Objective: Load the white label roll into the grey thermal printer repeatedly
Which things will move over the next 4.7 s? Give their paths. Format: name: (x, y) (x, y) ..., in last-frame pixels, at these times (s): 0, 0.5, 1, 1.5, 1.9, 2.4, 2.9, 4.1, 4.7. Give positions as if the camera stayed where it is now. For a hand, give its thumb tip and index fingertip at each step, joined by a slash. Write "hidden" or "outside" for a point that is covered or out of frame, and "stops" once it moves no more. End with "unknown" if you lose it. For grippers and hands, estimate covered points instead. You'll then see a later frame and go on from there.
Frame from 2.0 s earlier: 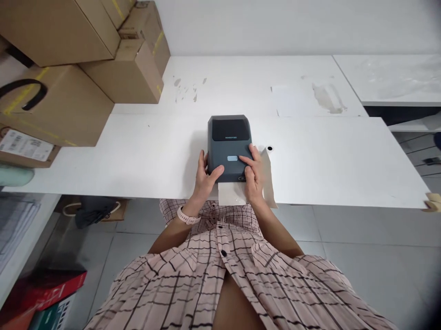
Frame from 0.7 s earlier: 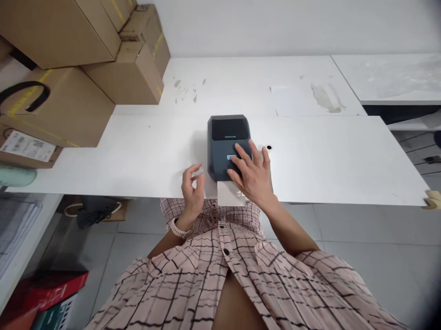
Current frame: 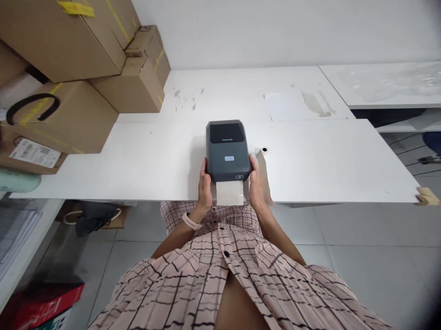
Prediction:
grey thermal printer: (228, 150) (229, 146) (227, 134) (227, 128) (227, 125) (226, 131) stops
wide white label roll: (229, 192) (229, 192) (229, 192) (224, 146) (224, 146) (260, 126) (252, 132) stops
small narrow white paper roll: (264, 152) (264, 152) (264, 152) (264, 152) (264, 152) (264, 152) (264, 152) (222, 150) (224, 151)
left hand: (206, 174)/(204, 158) (200, 158)/(202, 140) (217, 149)/(208, 133) (212, 152)/(210, 143) (209, 153)/(209, 146) (209, 152)/(208, 144) (209, 153)/(208, 144) (214, 151)/(210, 143) (216, 149)/(210, 142)
right hand: (253, 172)/(252, 154) (264, 153)/(258, 134) (240, 89)/(253, 56) (219, 154)/(210, 132) (224, 156)/(209, 128) (257, 131)/(255, 103) (260, 138)/(260, 121) (226, 167)/(217, 163) (231, 177)/(220, 172)

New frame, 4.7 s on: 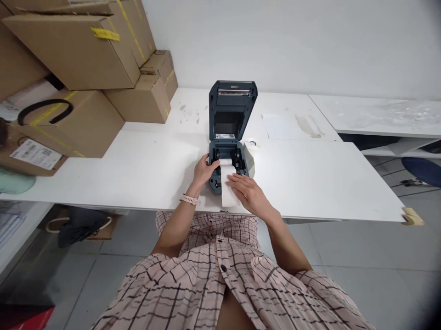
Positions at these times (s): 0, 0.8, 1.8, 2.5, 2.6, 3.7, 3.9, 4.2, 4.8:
grey thermal printer: (228, 146) (229, 148) (230, 163) (230, 163) (230, 163) (233, 158) (232, 150) (229, 144) (228, 142)
small narrow white paper roll: (226, 163) (227, 164) (227, 164) (232, 199) (232, 200) (228, 162) stops
left hand: (218, 160)/(213, 154) (220, 184)/(206, 168) (223, 174)/(211, 160) (231, 195)/(226, 209) (232, 195)/(226, 207) (211, 168)/(204, 151) (214, 139)/(200, 121) (222, 158)/(209, 140) (220, 163)/(211, 139)
right hand: (233, 188)/(222, 183) (266, 88)/(248, 81) (242, 178)/(252, 157) (242, 174)/(249, 157) (242, 174)/(249, 158) (254, 173)/(263, 150) (255, 137)/(280, 109) (236, 108)/(255, 76) (226, 162)/(222, 163)

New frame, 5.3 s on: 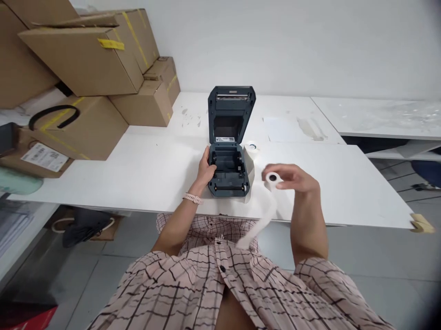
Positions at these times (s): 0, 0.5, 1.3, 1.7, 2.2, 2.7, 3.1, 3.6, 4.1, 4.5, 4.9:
grey thermal printer: (228, 148) (227, 147) (228, 148) (228, 143) (227, 147) (228, 147) (228, 148) (229, 153) (229, 166) stops
wide white label roll: (252, 149) (252, 149) (234, 157) (227, 160) (225, 163) (226, 161) (227, 161) (227, 161) (227, 161) (227, 161) (232, 204)
small narrow white paper roll: (272, 181) (268, 167) (263, 169) stops
left hand: (216, 167)/(208, 145) (215, 168)/(208, 146) (216, 167)/(207, 145) (216, 168)/(207, 146) (216, 167)/(210, 146) (216, 165)/(210, 147) (226, 184)/(210, 164) (218, 183)/(204, 168) (219, 174)/(208, 162) (218, 177)/(205, 162) (220, 200)/(216, 215)
right hand: (275, 187)/(262, 174) (264, 175)/(261, 165) unknown

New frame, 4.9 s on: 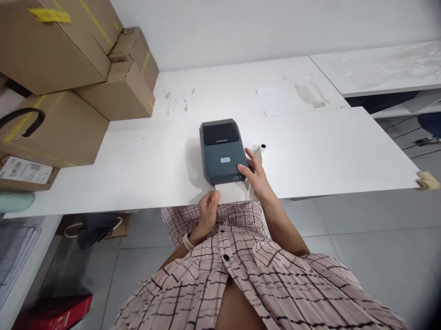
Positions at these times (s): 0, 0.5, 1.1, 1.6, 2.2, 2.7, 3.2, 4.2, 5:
grey thermal printer: (223, 152) (224, 152) (222, 152) (223, 154) (222, 141) (219, 131) (220, 127) (221, 132) (222, 132)
wide white label roll: (231, 192) (231, 194) (229, 197) (229, 197) (229, 197) (229, 197) (219, 147) (252, 126) (247, 129)
small narrow white paper roll: (263, 148) (263, 148) (263, 148) (263, 148) (263, 148) (263, 148) (263, 148) (263, 148) (273, 140)
left hand: (218, 190)/(217, 205) (227, 191)/(222, 202) (215, 178)/(201, 164) (202, 178)/(200, 162) (190, 145)/(195, 127) (209, 155)/(206, 144) (206, 155)/(208, 148) (208, 156)/(207, 144) (208, 156)/(206, 145)
right hand: (238, 164)/(244, 147) (238, 165)/(247, 145) (229, 171)/(229, 154) (247, 168)/(249, 154) (255, 135)/(254, 108) (220, 93)/(233, 51) (219, 155)/(204, 136) (243, 126)/(252, 102) (263, 147)/(257, 130)

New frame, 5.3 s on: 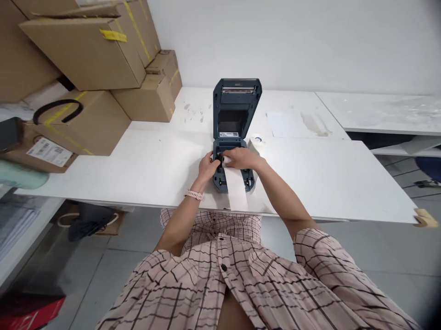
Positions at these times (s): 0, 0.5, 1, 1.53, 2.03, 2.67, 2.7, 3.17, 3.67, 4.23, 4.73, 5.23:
grey thermal printer: (232, 142) (232, 143) (232, 143) (233, 143) (233, 147) (234, 161) (234, 160) (233, 160) (233, 161) (234, 159) (236, 156) (234, 143)
small narrow white paper roll: (229, 160) (226, 160) (229, 161) (232, 198) stops
left hand: (218, 162)/(217, 152) (219, 162)/(216, 152) (222, 159)/(216, 151) (225, 168)/(214, 158) (223, 181)/(215, 167) (224, 174)/(214, 163) (224, 174)/(215, 163) (219, 184)/(213, 182) (232, 195)/(227, 208) (215, 194)/(215, 203) (212, 161)/(207, 143) (218, 101)/(209, 89)
right hand: (227, 163)/(221, 158) (230, 185)/(222, 180) (230, 190)/(221, 182) (254, 167)/(249, 155) unknown

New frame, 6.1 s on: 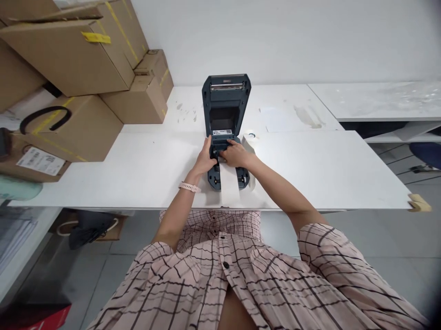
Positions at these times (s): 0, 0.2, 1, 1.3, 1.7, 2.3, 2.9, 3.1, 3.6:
wide white label roll: (251, 139) (251, 139) (251, 139) (251, 139) (256, 140) (223, 156) stops
small narrow white paper roll: (225, 159) (224, 162) (268, 163) (263, 165) stops
right hand: (225, 159)/(223, 160) (223, 162)/(219, 161) (266, 169)/(265, 160) (269, 156)/(267, 142) (251, 140)/(250, 136) (227, 167)/(223, 154) (224, 181)/(219, 167) (224, 194)/(219, 178) (230, 197)/(223, 184)

